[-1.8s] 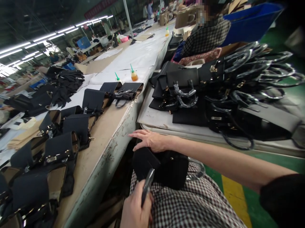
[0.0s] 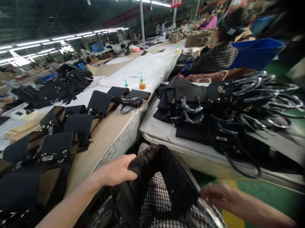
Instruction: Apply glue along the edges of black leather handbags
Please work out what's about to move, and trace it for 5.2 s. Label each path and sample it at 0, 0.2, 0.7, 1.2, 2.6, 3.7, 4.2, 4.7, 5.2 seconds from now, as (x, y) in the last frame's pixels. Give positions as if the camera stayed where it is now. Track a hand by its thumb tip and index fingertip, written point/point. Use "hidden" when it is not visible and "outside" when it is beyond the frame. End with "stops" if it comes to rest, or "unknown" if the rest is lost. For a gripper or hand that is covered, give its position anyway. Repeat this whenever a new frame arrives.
black leather handbag: (155, 181) (162, 177) (146, 179) (142, 181) (150, 182) (147, 181) (148, 181) (153, 179) (154, 179)
left hand: (134, 175)/(136, 171) (145, 177)/(147, 174) (136, 171)/(136, 166) (131, 168)/(129, 170) (130, 174)/(132, 177) (140, 163)/(138, 169) (149, 161)/(146, 163) (152, 159)/(153, 162) (157, 160)/(155, 160)
right hand: (206, 193)/(202, 185) (184, 155)/(178, 149) (149, 155)/(150, 155) (146, 154)/(149, 156) (152, 159)/(155, 160) (151, 154)/(153, 157) (153, 155)/(154, 157) (162, 155)/(163, 156) (162, 155)/(165, 149)

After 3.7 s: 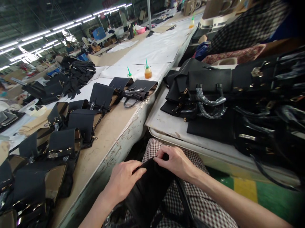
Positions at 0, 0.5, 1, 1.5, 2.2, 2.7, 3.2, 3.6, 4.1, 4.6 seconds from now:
black leather handbag: (152, 190) (154, 190) (159, 189) (161, 189) (168, 196) (181, 206) (182, 202) (178, 200) stops
left hand: (144, 168)/(142, 174) (155, 166)/(152, 167) (158, 164)/(159, 167) (164, 166)/(162, 165) (174, 171)/(178, 167) (165, 193)/(171, 176) (174, 181)/(177, 180) (173, 181)/(173, 179) (172, 181)/(172, 184) (173, 180)/(169, 184)
right hand: (157, 158)/(159, 160) (159, 159)/(161, 161) (171, 160)/(172, 161) (170, 160)/(175, 153) (209, 200)/(206, 170) (224, 203)/(203, 188) (199, 200)/(181, 183) (189, 190)/(183, 188) (189, 191)/(183, 191) (217, 198)/(208, 203)

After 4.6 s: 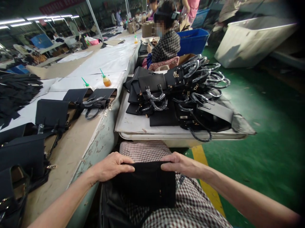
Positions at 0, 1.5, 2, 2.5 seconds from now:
black leather handbag: (141, 187) (149, 191) (145, 190) (128, 203)
left hand: (135, 170)/(134, 176) (118, 192)/(121, 177) (100, 213)/outside (90, 199)/(84, 221)
right hand: (164, 168)/(162, 175) (123, 163)/(127, 168) (124, 167)/(115, 168) (114, 173)/(114, 171)

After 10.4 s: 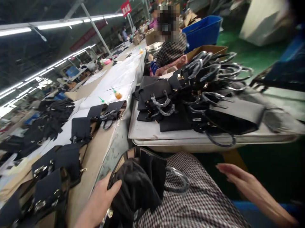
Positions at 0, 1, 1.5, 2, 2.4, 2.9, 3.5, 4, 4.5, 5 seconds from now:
black leather handbag: (136, 187) (124, 207) (118, 210) (116, 211) (119, 210) (120, 205) (119, 207) (122, 201) (130, 195) (133, 200)
left hand: (122, 180)/(124, 176) (105, 223)/(114, 210) (102, 220)/(103, 206) (96, 216)/(99, 210) (96, 209)/(98, 216) (112, 188)/(108, 199) (111, 190)/(110, 200) (120, 177)/(122, 178) (116, 187)/(122, 183) (125, 188)/(130, 187)
right hand: (224, 174)/(218, 169) (121, 186)/(120, 182) (113, 187)/(115, 185) (112, 182)/(117, 182) (118, 179)/(120, 180) (118, 181)/(120, 180) (121, 174)/(125, 175) (131, 180)/(126, 161) (150, 178)/(141, 171) (142, 177)/(139, 174)

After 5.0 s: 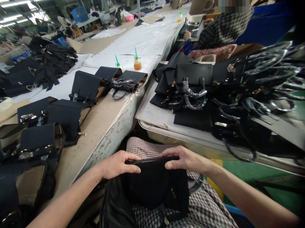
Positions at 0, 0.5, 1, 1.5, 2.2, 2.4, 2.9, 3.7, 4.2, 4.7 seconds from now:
black leather handbag: (150, 187) (151, 188) (149, 188) (146, 191) (155, 181) (154, 179) (158, 186) (155, 186) (153, 186) (160, 189)
left hand: (141, 171)/(144, 170) (143, 166)/(136, 173) (134, 171)/(135, 163) (129, 166)/(131, 170) (122, 198)/(126, 186) (122, 191)/(123, 194) (116, 196)/(108, 211) (113, 193)/(116, 201) unknown
right hand: (167, 167)/(158, 160) (161, 164)/(162, 171) (144, 169)/(145, 170) (138, 173)/(138, 169) (146, 158)/(137, 157) (140, 162)/(128, 158) (141, 175)/(141, 178) (147, 167)/(144, 170) (169, 160)/(171, 166) (205, 180)/(185, 165)

